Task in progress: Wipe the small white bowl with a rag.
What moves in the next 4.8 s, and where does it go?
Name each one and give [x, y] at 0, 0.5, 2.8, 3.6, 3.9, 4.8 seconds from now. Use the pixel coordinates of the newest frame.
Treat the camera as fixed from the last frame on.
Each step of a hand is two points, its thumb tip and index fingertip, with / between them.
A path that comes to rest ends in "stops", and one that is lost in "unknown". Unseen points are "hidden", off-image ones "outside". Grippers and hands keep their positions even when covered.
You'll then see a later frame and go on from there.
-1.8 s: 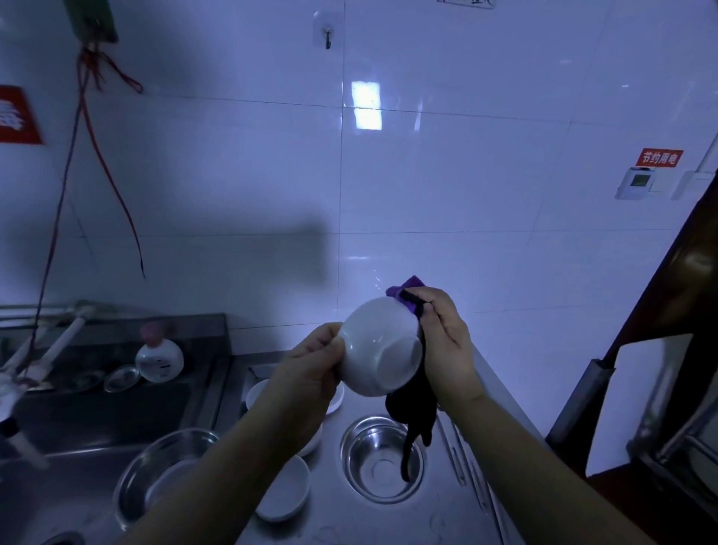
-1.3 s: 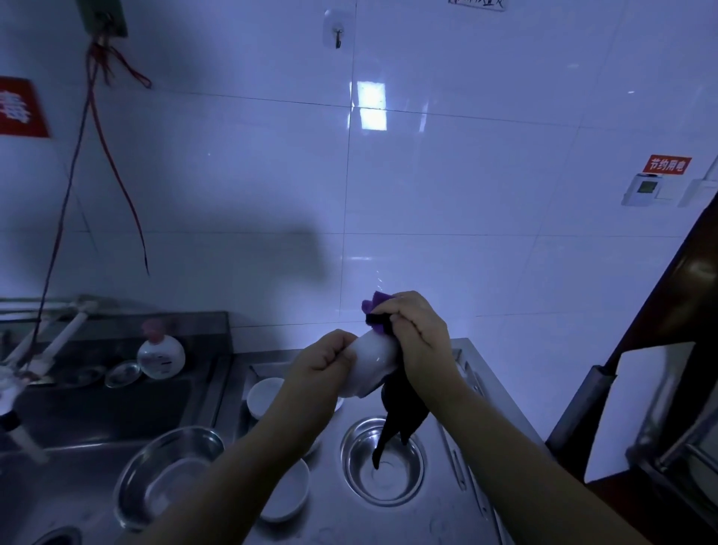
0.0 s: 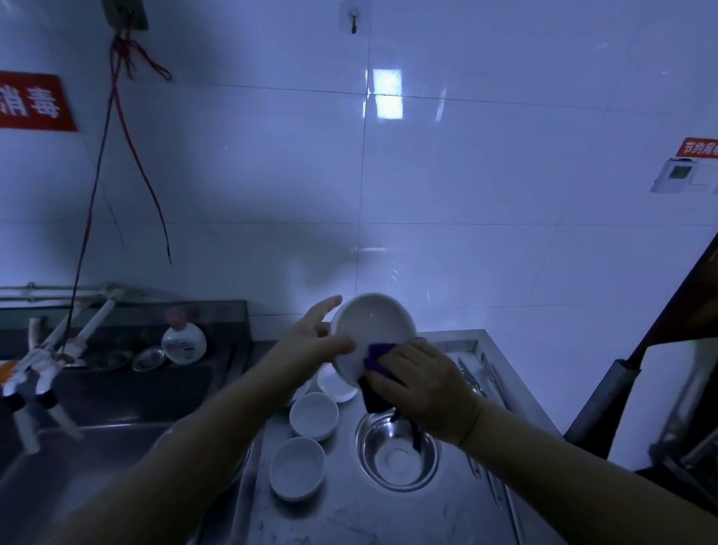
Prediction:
purple rag: [379, 373] [388, 397] [331, 504] [396, 497] [410, 499] [377, 405]
small white bowl: [372, 335] [365, 385] [195, 448] [200, 445] stops
small white bowl: [297, 469] [297, 469] [297, 469] [293, 469] [312, 465] [353, 365]
left hand: [355, 346]/[353, 303] [360, 361]/[369, 359] [171, 436]/[168, 429] [286, 495]/[279, 493] [302, 487]/[299, 482] [346, 353]/[337, 358]
right hand: [363, 380]/[364, 370] [380, 406]/[372, 405] [338, 476]/[317, 443] [400, 475]/[384, 440] [411, 469]/[398, 435] [359, 365]/[375, 335]

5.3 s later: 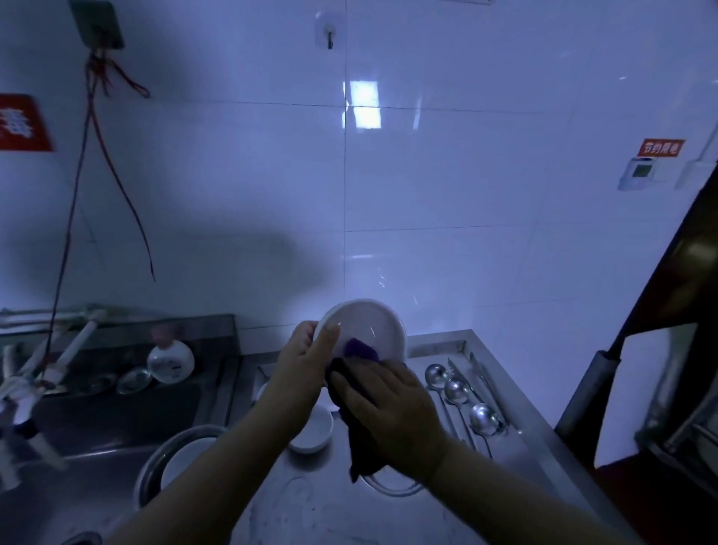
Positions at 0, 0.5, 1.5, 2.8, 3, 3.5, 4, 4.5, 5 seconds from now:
purple rag: [357, 405] [365, 390] [372, 369] [378, 363] [385, 386] [369, 378] [380, 397] [410, 416] [416, 389]
small white bowl: [360, 339] [368, 325] [357, 355] [373, 341] [367, 333] [354, 364] [358, 339] [368, 346] [367, 361]
left hand: [333, 322]/[340, 331] [341, 305]/[352, 304] [343, 333]/[366, 316] [352, 328]/[366, 303] [349, 324]/[350, 289] [342, 348]/[366, 324] [335, 333]/[348, 311] [349, 373]/[347, 315] [343, 372]/[352, 372]
right hand: [335, 402]/[335, 371] [339, 373]/[342, 352] [361, 383]/[352, 372] [365, 375]/[357, 363] [356, 368]/[349, 356] [362, 388]/[351, 379] [352, 379]/[344, 366] [378, 382]/[367, 375] [408, 339]/[395, 316]

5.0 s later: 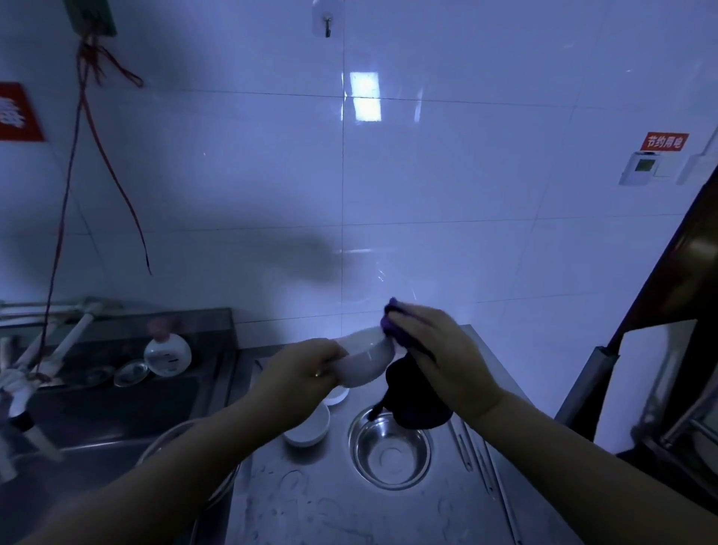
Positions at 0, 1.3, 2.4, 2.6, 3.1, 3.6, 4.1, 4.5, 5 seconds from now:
purple rag: [412, 384] [394, 396] [401, 377] [386, 384] [375, 321] [391, 378] [380, 394] [341, 413] [293, 449]
small white bowl: [362, 356] [357, 317] [369, 337] [361, 323] [349, 311] [364, 316] [350, 340] [301, 403] [253, 420]
left hand: [338, 367]/[347, 367] [328, 317]/[348, 305] [346, 333]/[361, 319] [332, 322]/[349, 304] [342, 319]/[353, 309] [339, 328]/[353, 314] [316, 345]/[332, 325] [287, 400]/[305, 385] unknown
right hand: [403, 334]/[391, 310] [390, 340]/[379, 316] [398, 285]/[379, 273] [410, 311]/[400, 285] [350, 320]/[353, 294] [421, 316]/[408, 282] [398, 313]/[385, 291] [313, 343]/[295, 347] [295, 401]/[275, 398]

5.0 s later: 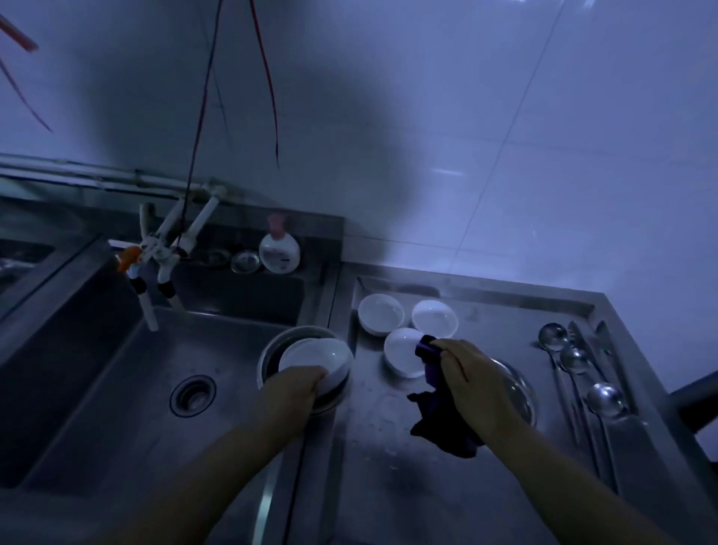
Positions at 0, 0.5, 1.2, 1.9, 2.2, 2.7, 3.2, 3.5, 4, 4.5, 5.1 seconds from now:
purple rag: [441, 407] [413, 403] [478, 402] [526, 412] [454, 407] [435, 408] [426, 406] [431, 406] [462, 387] [556, 360] [594, 356]
small white bowl: [402, 364] [351, 361] [445, 360] [491, 363] [459, 330] [312, 354] [304, 362] stops
small white bowl: [407, 352] [407, 352] [407, 352] [407, 352] [407, 352] [407, 352] [407, 352] [407, 352] [407, 352] [392, 356] [449, 360]
right hand: [446, 356]/[425, 346] [419, 371]/[412, 350] [477, 427]/[469, 401] [527, 433]/[520, 408] [443, 416]/[454, 363] [421, 393]/[432, 366] [421, 386]/[433, 368] [434, 391]/[441, 370] [469, 382]/[470, 357] [561, 354]/[551, 342] [580, 363]/[604, 334]

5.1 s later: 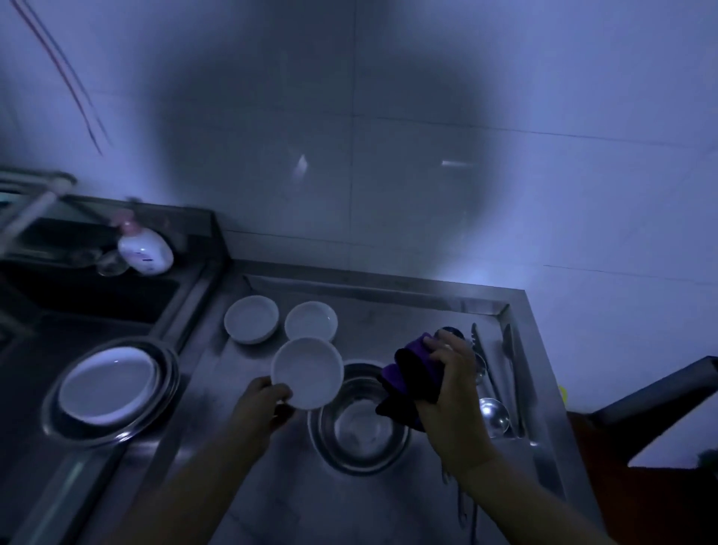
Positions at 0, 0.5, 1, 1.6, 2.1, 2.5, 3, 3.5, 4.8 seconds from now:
purple rag: [411, 380] [311, 378] [184, 372] [150, 395] [149, 407] [265, 357] [279, 423] [254, 375] [239, 368]
small white bowl: [307, 372] [246, 368] [149, 362] [122, 412] [159, 361] [256, 315] [253, 418] [249, 337] [239, 358]
left hand: [288, 393]/[284, 386] [251, 381]/[224, 349] [101, 347]/[78, 344] [35, 389]/[123, 361] [73, 343]/[109, 303] [210, 330]/[202, 309] [210, 396]/[264, 367] [182, 341]/[196, 294] [179, 311]/[215, 284]
right hand: [394, 389]/[426, 352] [309, 380]/[314, 342] [146, 453]/[128, 390] [158, 436]/[118, 418] [122, 463]/[84, 418] [228, 397]/[210, 370] [290, 434]/[246, 452] [241, 416]/[214, 396] [244, 417]/[142, 392]

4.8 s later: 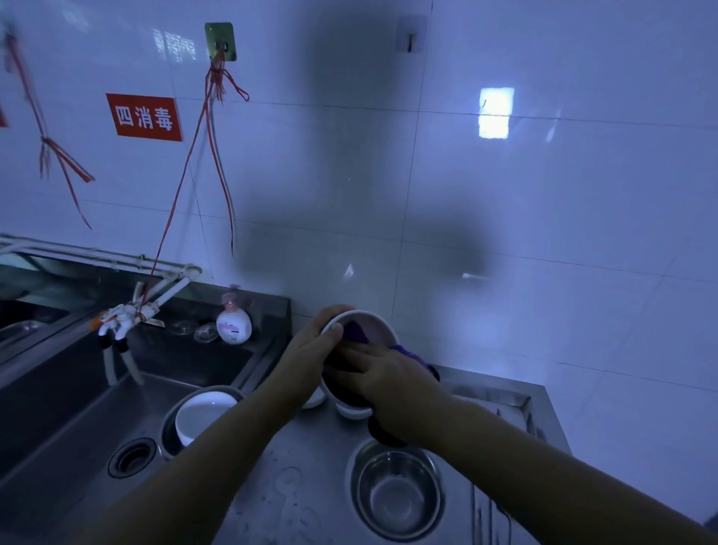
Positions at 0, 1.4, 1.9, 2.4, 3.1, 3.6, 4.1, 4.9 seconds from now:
purple rag: [359, 362] [366, 402] [392, 407] [395, 385] [417, 382] [394, 355] [400, 379] [390, 333]
small white bowl: [359, 357] [351, 392] [365, 381] [372, 364] [392, 353] [361, 338] [364, 347] [359, 323]
left hand: [342, 326]/[362, 315] [355, 363]/[369, 356] [347, 406]/[361, 401] [362, 374]/[376, 362] [377, 362]/[389, 347] [339, 333]/[354, 321] [342, 337]/[356, 330] [344, 320]/[360, 315]
right hand: [356, 392]/[317, 365] [373, 420]/[354, 412] [389, 425]/[367, 396] [390, 353]/[391, 315] [418, 308]/[403, 320] [385, 343]/[385, 320] [390, 344]/[386, 321] [375, 344]/[375, 321]

